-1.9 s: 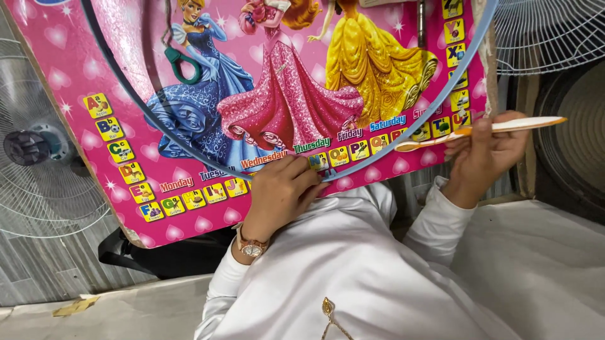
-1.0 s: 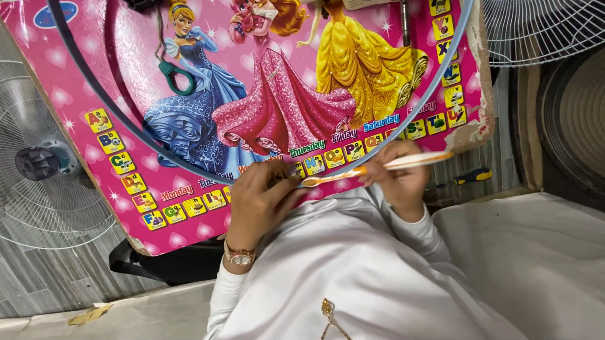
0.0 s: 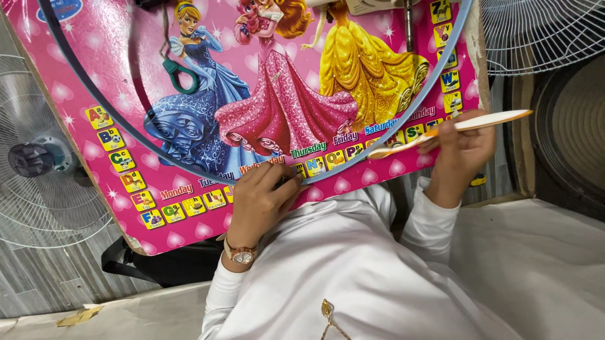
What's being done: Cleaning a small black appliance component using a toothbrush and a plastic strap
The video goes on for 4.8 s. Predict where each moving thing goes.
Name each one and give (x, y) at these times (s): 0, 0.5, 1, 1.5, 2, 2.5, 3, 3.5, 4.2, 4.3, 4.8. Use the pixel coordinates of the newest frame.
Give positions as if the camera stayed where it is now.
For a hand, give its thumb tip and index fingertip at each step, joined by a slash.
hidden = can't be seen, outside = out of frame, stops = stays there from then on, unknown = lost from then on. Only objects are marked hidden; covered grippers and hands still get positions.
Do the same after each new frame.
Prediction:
white and orange toothbrush: (450, 129) (423, 138) (450, 129) (418, 161) (368, 164) (430, 164) (331, 182) (341, 175) (439, 133) (418, 145) (346, 186)
blue plastic ring strap: (310, 180) (309, 181) (311, 189) (297, 193) (266, 196) (275, 190) (274, 189) (275, 189) (274, 189) (274, 191) (269, 194)
left hand: (302, 178)/(292, 186) (301, 178)/(294, 186) (304, 186)/(298, 194) (260, 200)/(260, 200) (227, 201)/(222, 198) (266, 192)/(263, 193) (264, 189)/(262, 194) (266, 189)/(263, 191) (266, 187)/(257, 192) (267, 188)/(260, 192) (255, 201)/(250, 193)
right hand: (440, 122)/(455, 123) (415, 131)/(434, 128) (455, 110)/(441, 101) (396, 149)/(399, 141) (351, 152)/(353, 148) (455, 147)/(421, 151) (332, 180)/(335, 172) (347, 168)/(351, 166) (439, 125)/(445, 130) (417, 139)/(424, 139) (343, 191)/(350, 180)

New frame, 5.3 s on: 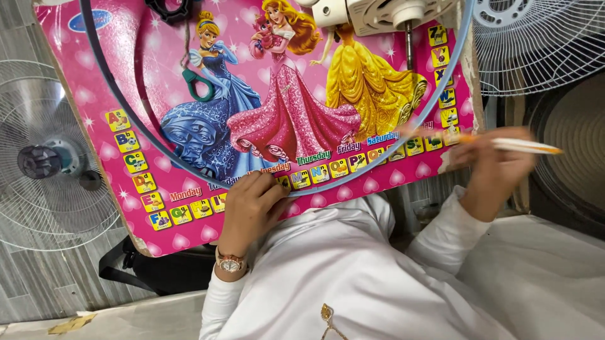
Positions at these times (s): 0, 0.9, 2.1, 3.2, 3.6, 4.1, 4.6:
white and orange toothbrush: (480, 141) (426, 157) (388, 155) (367, 143) (325, 192) (314, 196) (337, 168)
blue plastic ring strap: (295, 194) (256, 229) (267, 202) (259, 219) (269, 206) (247, 227) (240, 237)
left hand: (293, 193)/(281, 195) (232, 229)/(227, 227) (261, 201)/(254, 214) (259, 225)/(252, 226) (266, 224)/(257, 214) (251, 240)/(238, 230) (242, 246)/(230, 233)
right hand: (478, 135)/(484, 144) (464, 139)/(429, 143) (387, 156)/(388, 156) (364, 147)/(368, 144) (326, 190)/(329, 185) (318, 193)/(320, 188) (338, 164)/(339, 163)

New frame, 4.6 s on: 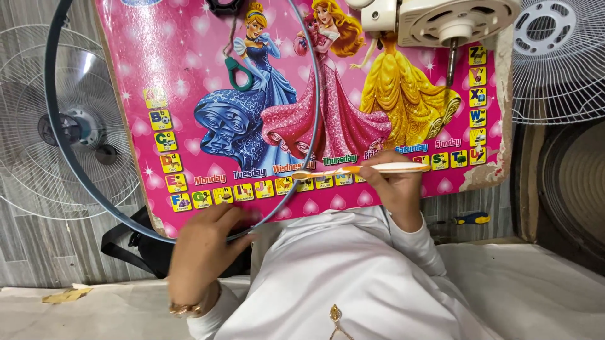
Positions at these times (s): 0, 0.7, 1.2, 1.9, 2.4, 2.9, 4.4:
white and orange toothbrush: (362, 170) (373, 177) (393, 165) (395, 163) (385, 175) (348, 200) (445, 159)
blue plastic ring strap: (255, 227) (243, 226) (244, 233) (231, 226) (258, 222) (275, 213) (200, 239)
left hand: (257, 236)/(247, 222) (246, 234)/(236, 209) (234, 241)/(233, 235) (214, 235)/(213, 229) (249, 232)/(253, 223) (275, 234)/(273, 214) (59, 233)/(84, 228)
right hand: (364, 166)/(365, 166) (373, 176)/(376, 175) (392, 162)/(395, 163) (397, 160)/(399, 163) (373, 178)/(378, 174) (348, 199)/(352, 196) (466, 153)/(447, 154)

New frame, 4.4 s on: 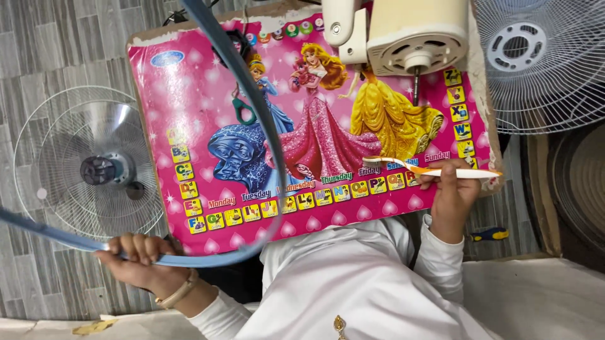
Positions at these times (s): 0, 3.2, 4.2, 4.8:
white and orange toothbrush: (433, 172) hidden (515, 152) (515, 155)
blue plastic ring strap: (213, 261) (551, 156) stops
small black fan blade cap: (133, 190) (133, 190) (159, 192) (154, 203)
left hand: (93, 257)/(113, 251) (163, 195)/(148, 196) (170, 193)/(159, 190) (158, 206)/(155, 197)

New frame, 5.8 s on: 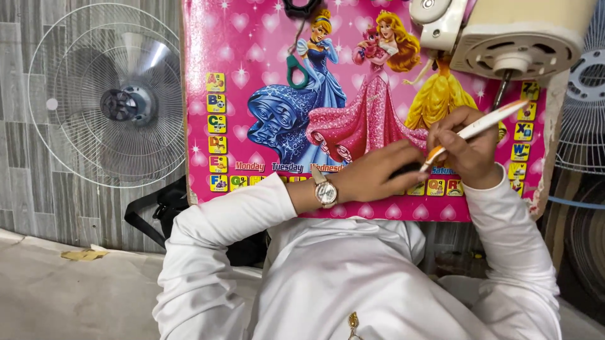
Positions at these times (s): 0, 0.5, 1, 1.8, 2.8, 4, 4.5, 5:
white and orange toothbrush: (468, 132) (465, 133) (470, 78) (457, 130) (405, 124) (437, 114) (446, 100) (474, 105)
small black fan blade cap: (406, 170) (389, 167) (389, 151) (386, 145) (363, 123) (379, 133) (378, 126) (370, 109)
left hand: (422, 176)/(425, 165) (395, 134)/(415, 168) (387, 116)/(417, 162) (371, 111)/(409, 166) (372, 88)/(389, 145) (357, 89)/(401, 143) (360, 87)/(398, 141) (364, 87)/(385, 105)
right hand: (443, 136)/(443, 135) (453, 133)/(456, 128) (439, 93)/(446, 101) (453, 115)/(455, 125) (389, 131)/(394, 129) (427, 105)/(426, 116) (432, 98)/(430, 111) (463, 98)/(460, 107)

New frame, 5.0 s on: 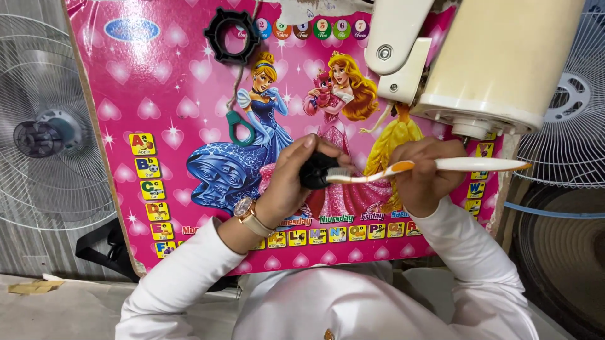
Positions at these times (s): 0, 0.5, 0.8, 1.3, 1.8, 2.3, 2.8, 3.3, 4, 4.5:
white and orange toothbrush: (427, 165) (414, 166) (395, 173) (415, 166) (420, 165) (420, 165) (423, 166) (419, 180) (391, 187) (399, 177)
small black fan blade cap: (319, 171) (321, 177) (322, 180) (316, 182) (319, 186) (319, 187) (322, 188) (321, 180) (321, 178) (328, 181)
left hand: (312, 141)/(337, 156) (323, 145)/(340, 165) (321, 145)/(340, 166) (296, 137)/(345, 173) (305, 140)/(350, 178) (305, 140)/(348, 183) (314, 143)/(348, 190) (308, 137)/(350, 178) (311, 136)/(350, 171) (307, 139)/(356, 166)
right hand: (416, 160)/(414, 161) (399, 162)/(396, 163) (387, 168)/(389, 171) (410, 162)/(409, 165) (409, 161)/(405, 168) (411, 164)/(406, 165) (411, 158)/(411, 165) (406, 178)/(404, 181) (368, 182)/(377, 188) (390, 165)/(387, 171)

